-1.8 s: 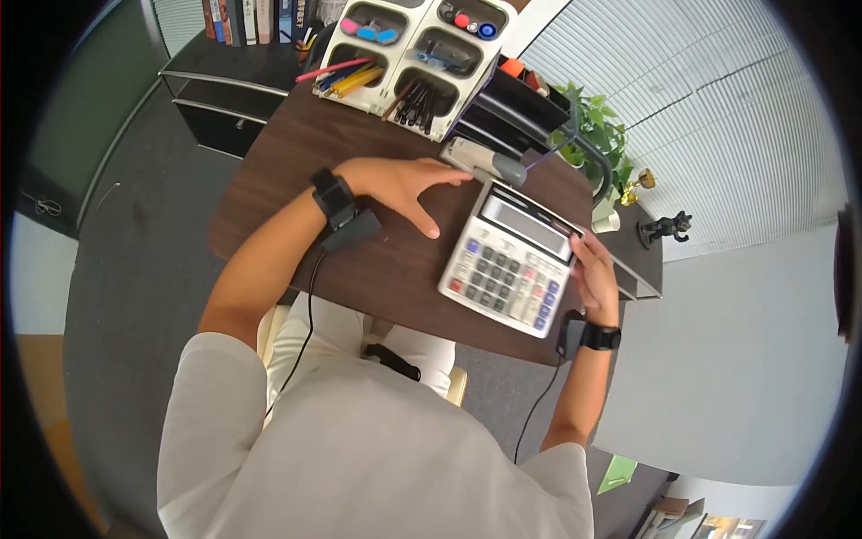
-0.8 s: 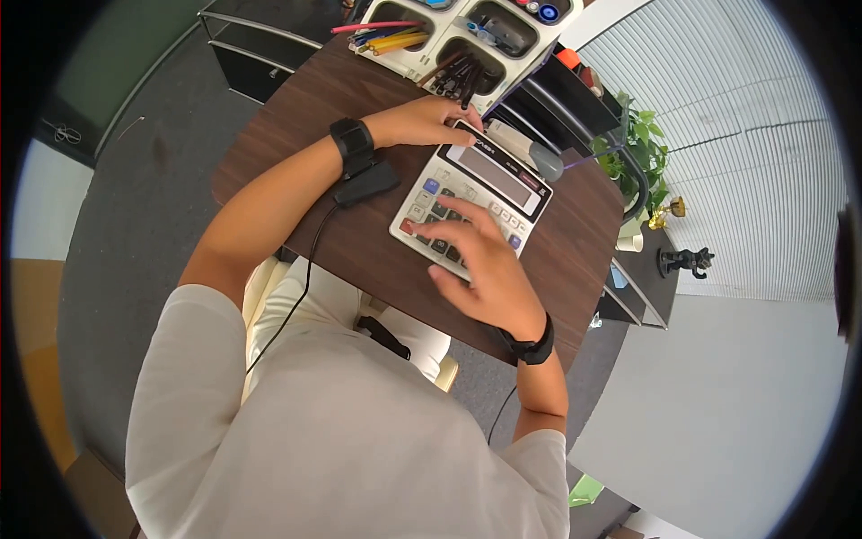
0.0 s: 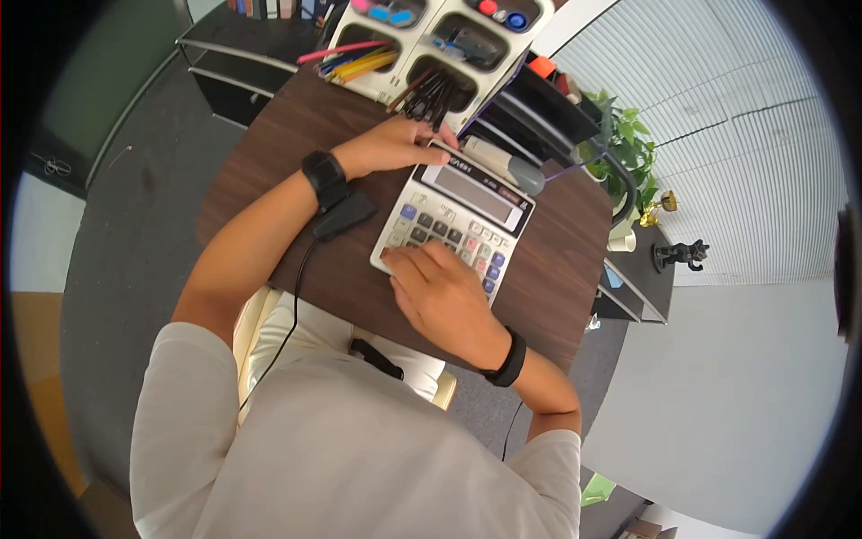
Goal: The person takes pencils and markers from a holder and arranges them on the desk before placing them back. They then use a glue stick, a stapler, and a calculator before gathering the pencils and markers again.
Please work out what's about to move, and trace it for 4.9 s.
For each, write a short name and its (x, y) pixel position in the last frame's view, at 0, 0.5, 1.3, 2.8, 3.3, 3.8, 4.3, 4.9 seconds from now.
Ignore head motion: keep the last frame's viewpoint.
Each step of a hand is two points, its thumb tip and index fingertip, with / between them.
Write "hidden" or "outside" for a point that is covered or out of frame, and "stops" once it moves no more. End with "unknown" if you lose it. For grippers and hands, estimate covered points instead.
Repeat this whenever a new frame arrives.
right hand: (405, 281)/(395, 260) (402, 289)/(396, 256) (452, 271)/(455, 251) (437, 289)/(441, 249) (437, 286)/(441, 257) (438, 277)/(445, 260) stops

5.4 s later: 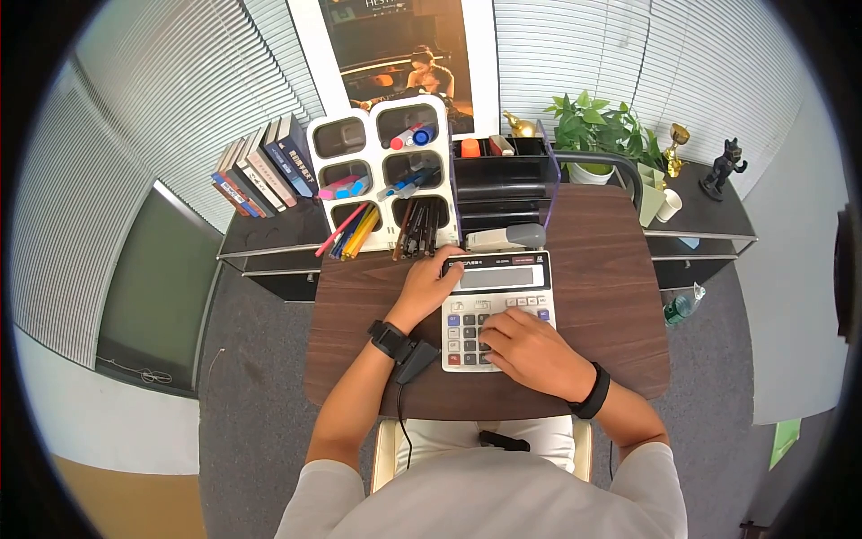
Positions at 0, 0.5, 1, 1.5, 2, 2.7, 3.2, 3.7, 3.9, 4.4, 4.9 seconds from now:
right hand: (490, 357)/(488, 342) (490, 358)/(483, 335) (491, 358)/(483, 336) (490, 358)/(483, 334) (491, 356)/(484, 332) (491, 358)/(485, 337) (490, 359)/(486, 340) (492, 355)/(484, 329) (493, 355)/(485, 328) (495, 349)/(489, 319) (494, 354)/(490, 326)

